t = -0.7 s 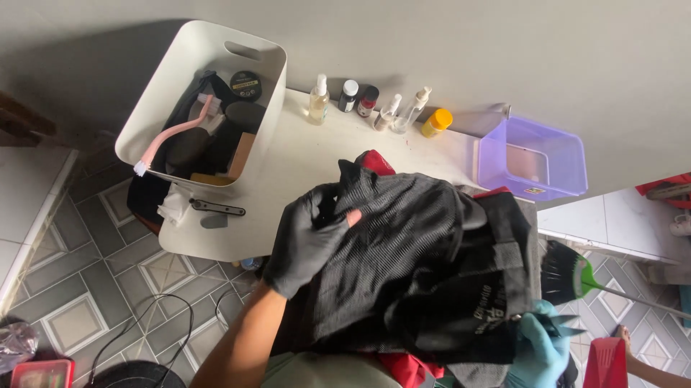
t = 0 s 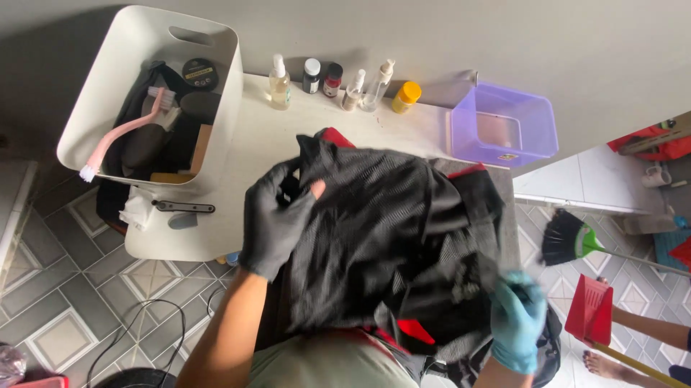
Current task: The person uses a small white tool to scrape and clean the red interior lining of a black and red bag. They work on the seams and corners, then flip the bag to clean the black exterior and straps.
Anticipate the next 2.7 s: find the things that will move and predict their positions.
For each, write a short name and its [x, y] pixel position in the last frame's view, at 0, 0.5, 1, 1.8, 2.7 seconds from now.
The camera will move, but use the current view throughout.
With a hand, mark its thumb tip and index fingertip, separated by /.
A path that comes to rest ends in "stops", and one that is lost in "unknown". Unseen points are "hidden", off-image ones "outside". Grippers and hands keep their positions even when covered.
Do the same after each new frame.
black and red mesh bag: [394, 248] [370, 227] [368, 236] [380, 252] [387, 262]
small dark thread snips: [492, 276] [471, 251] [494, 258] hidden hidden
left hand: [325, 184]/[307, 156] [328, 183]/[325, 172] [299, 201]/[293, 199] [334, 263]/[320, 251] [346, 248]/[347, 255]
right hand: [500, 288]/[506, 280] [459, 252]/[456, 252] [475, 257]/[471, 261] [467, 270]/[483, 238] [443, 296]/[450, 284]

